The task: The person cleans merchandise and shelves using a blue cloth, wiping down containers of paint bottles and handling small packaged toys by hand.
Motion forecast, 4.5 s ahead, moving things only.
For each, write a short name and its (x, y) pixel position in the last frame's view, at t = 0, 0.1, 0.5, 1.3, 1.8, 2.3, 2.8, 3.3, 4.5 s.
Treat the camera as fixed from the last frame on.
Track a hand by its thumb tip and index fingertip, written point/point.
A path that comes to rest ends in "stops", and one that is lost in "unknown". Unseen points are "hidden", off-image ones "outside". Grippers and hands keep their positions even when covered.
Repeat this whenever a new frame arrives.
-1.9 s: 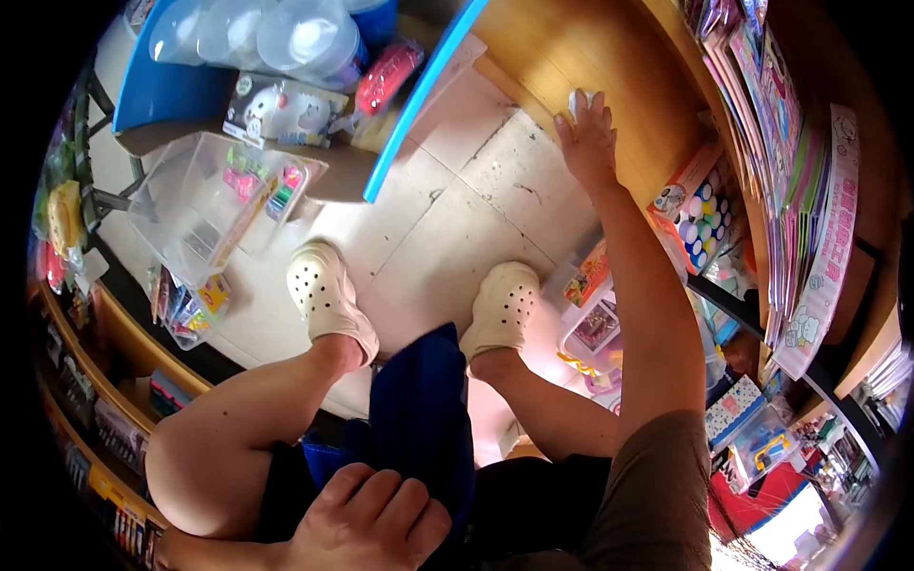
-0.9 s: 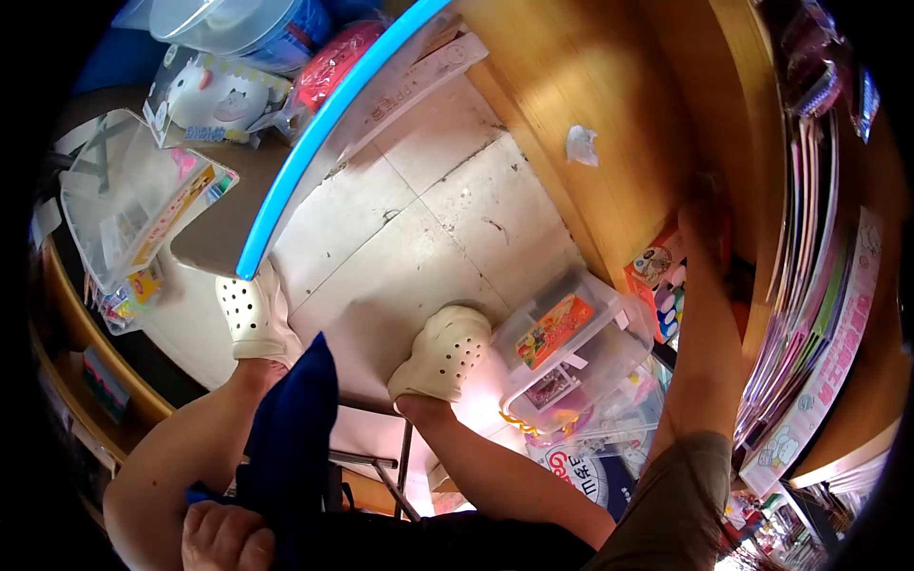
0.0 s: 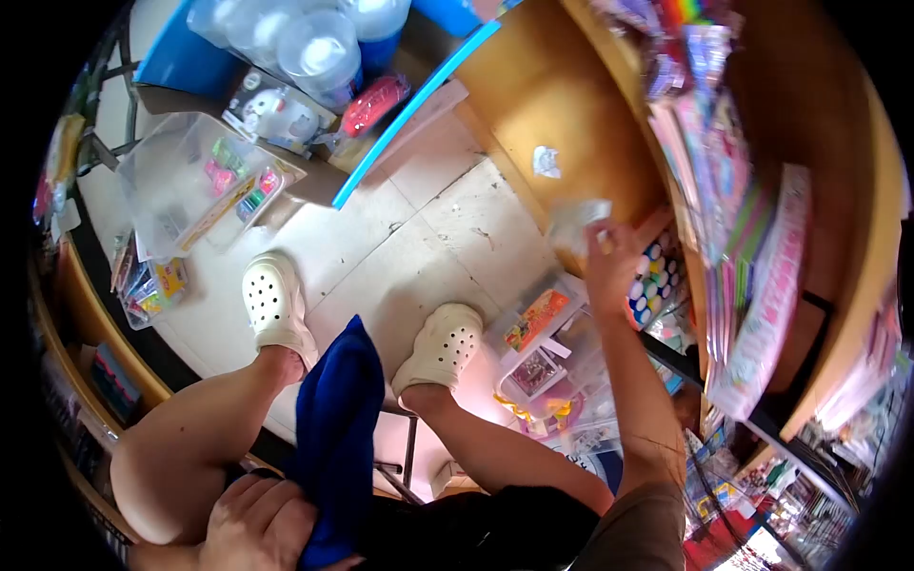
blue cloth: (337, 428) (350, 468) outside (499, 517) (408, 441) (442, 528) (453, 515) (550, 553) (540, 489)
small white packet of yellow-green pieces: (577, 226) (538, 276) (556, 464) (538, 474) (579, 511) (527, 507) (411, 530) (450, 547) (436, 564)
left hand: (344, 550)/(314, 522) outside/(336, 552) outside (533, 524)/(515, 465) (414, 410)/(370, 358) (489, 510)/(504, 482) (406, 551)/(438, 502) (471, 561)/(504, 525) outside/(456, 539)
right hand: (591, 231)/(600, 223) (564, 273)/(573, 263) (599, 468)/(578, 442) (535, 487)/(492, 466) (629, 505)/(595, 486) (641, 522)/(555, 480) (483, 504)/(483, 471) outside/(551, 538) (657, 468)/(623, 426)

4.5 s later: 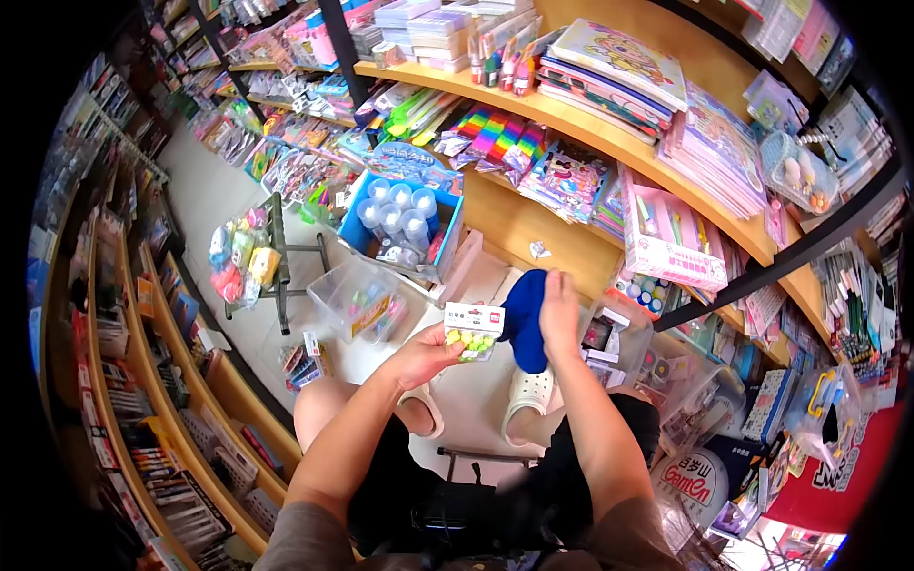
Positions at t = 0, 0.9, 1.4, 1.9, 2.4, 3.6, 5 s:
blue cloth: (527, 320) (519, 327) (504, 365) (434, 329) (453, 321) (477, 399) (481, 386)
small white packet of yellow-green pieces: (473, 330) (457, 341) (463, 343) (442, 365) (442, 314) (260, 321) hidden
left hand: (466, 345)/(481, 320) (452, 354)/(466, 335) (454, 362)/(467, 337) (448, 356)/(456, 338) (434, 313)/(451, 302) (251, 328)/(261, 320) (280, 395)/(277, 397)
right hand: (555, 273)/(545, 277) (533, 279)/(528, 285) (487, 310)/(498, 313) (438, 338)/(442, 313) (457, 320)/(473, 303) (462, 370)/(472, 358) (477, 357)/(479, 347)

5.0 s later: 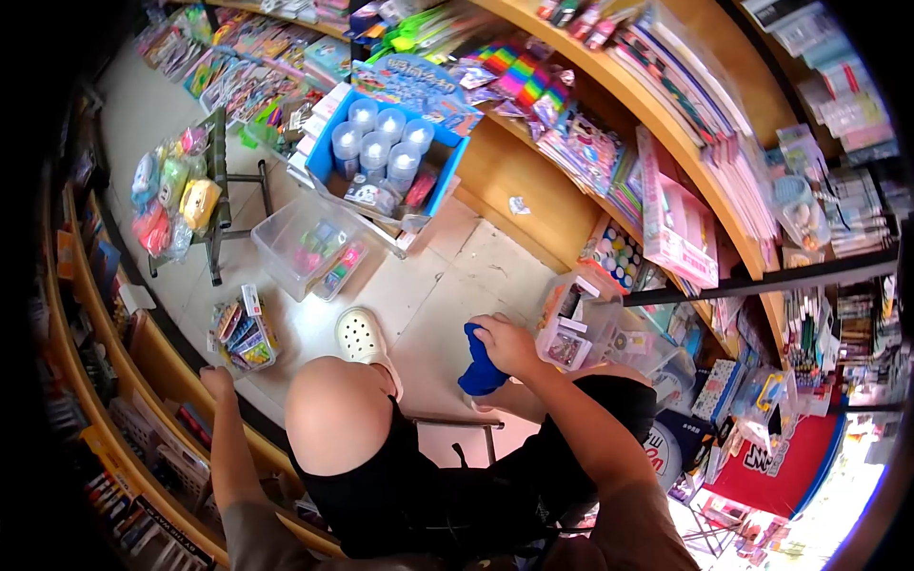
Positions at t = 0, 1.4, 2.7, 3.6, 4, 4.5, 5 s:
blue cloth: (481, 365) (616, 392) (635, 391) (604, 359) (616, 382) (622, 398) (627, 380)
orange display box of paint bottles: (615, 254) hidden (572, 311) (563, 365) stops
left hand: (217, 366)/(214, 368) (598, 252)/(596, 241) (523, 350)/(526, 348) (523, 388)/(513, 369) (523, 386)/(513, 370) (525, 387)/(516, 371) (602, 366)/(588, 338)
right hand: (478, 332)/(478, 320) (590, 386)/(583, 387) (640, 371)/(655, 364) (591, 374)/(614, 350) (624, 368)/(642, 357) (636, 380)/(645, 366) (645, 358)/(649, 353)

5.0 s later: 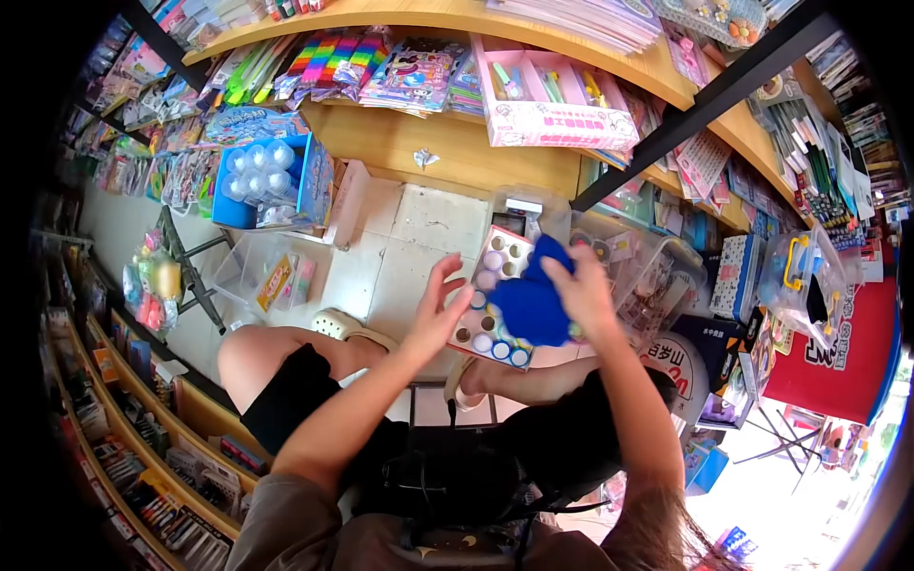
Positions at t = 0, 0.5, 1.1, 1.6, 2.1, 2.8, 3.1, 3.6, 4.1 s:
blue cloth: (536, 297) (343, 224) (342, 230) (340, 232) (351, 270) (360, 305) (363, 312) (357, 317) (364, 325)
left hand: (468, 289)/(455, 262) (323, 199)/(327, 197) (328, 202)/(331, 200) (328, 202)/(330, 202) (341, 241)/(341, 234) (358, 277)/(366, 278) (362, 281)/(374, 285) (353, 287)/(365, 291) (351, 299)/(363, 300)
right hand: (546, 263)/(562, 255) (525, 248)/(524, 242) (508, 243)/(508, 238) (624, 268)/(627, 270) (667, 438)/(668, 438) (572, 464)/(576, 460) (574, 471)/(581, 469) (623, 465)/(626, 465) (672, 450)/(688, 447)

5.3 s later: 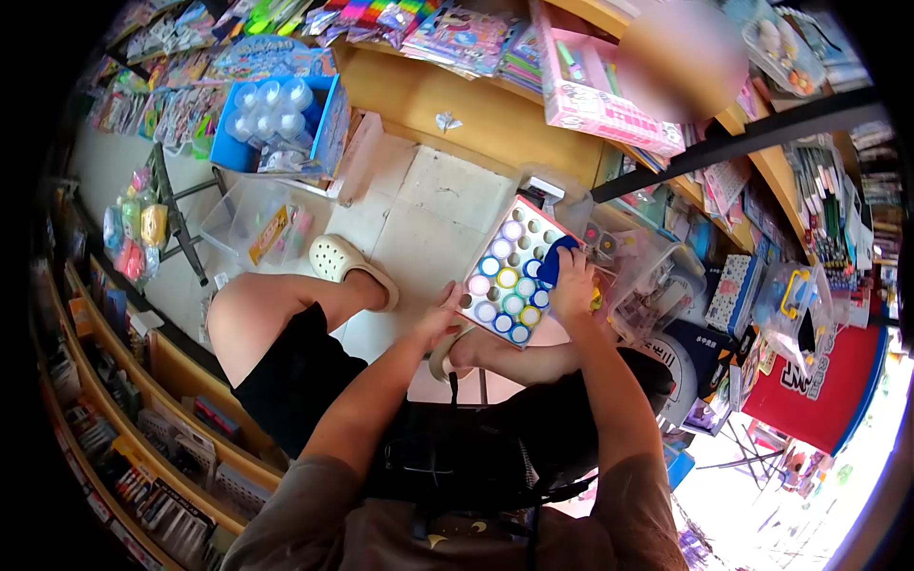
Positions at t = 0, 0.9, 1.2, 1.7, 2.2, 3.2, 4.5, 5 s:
blue cloth: (556, 261) (536, 276) (497, 323) (516, 280) (472, 287) (470, 366) (606, 302) (599, 295)
left hand: (461, 286)/(450, 285) (462, 282)/(458, 283) (461, 283)/(458, 283) (461, 282)/(458, 283) (458, 282)/(458, 280) (463, 288)/(455, 283) (450, 301)/(447, 279) (449, 301)/(447, 277)
right hand: (560, 284)/(566, 247) (541, 295)/(540, 263) (493, 345)/(493, 322) (513, 298)/(517, 262) (481, 315)/(472, 285) (478, 376)/(473, 347) (605, 307)/(620, 290) (596, 300)/(614, 284)

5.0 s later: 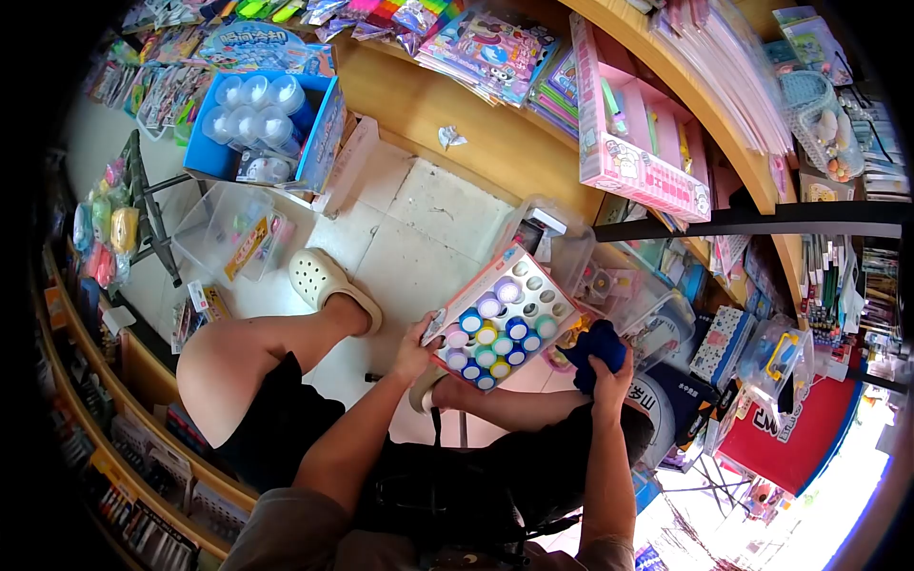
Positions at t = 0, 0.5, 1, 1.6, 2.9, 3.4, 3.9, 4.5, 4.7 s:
blue cloth: (596, 353) (541, 328) (459, 402) (450, 396) (562, 322) (518, 293) (515, 313) (496, 280) (491, 281)
left hand: (438, 341)/(437, 315) (439, 339)/(436, 315) (445, 337)/(440, 314) (441, 328)/(436, 317) (451, 321)/(442, 312) (448, 321)/(437, 316) (447, 320)/(440, 315) (441, 315)/(443, 314) (439, 314)/(446, 315)
right hand: (592, 358)/(611, 342) (531, 351)/(550, 319) (470, 413)/(471, 380) (456, 410)/(456, 373) (565, 317)/(578, 306) (526, 299)/(533, 271) (529, 313)/(518, 294) (501, 293)/(490, 274) (495, 293)/(493, 278)

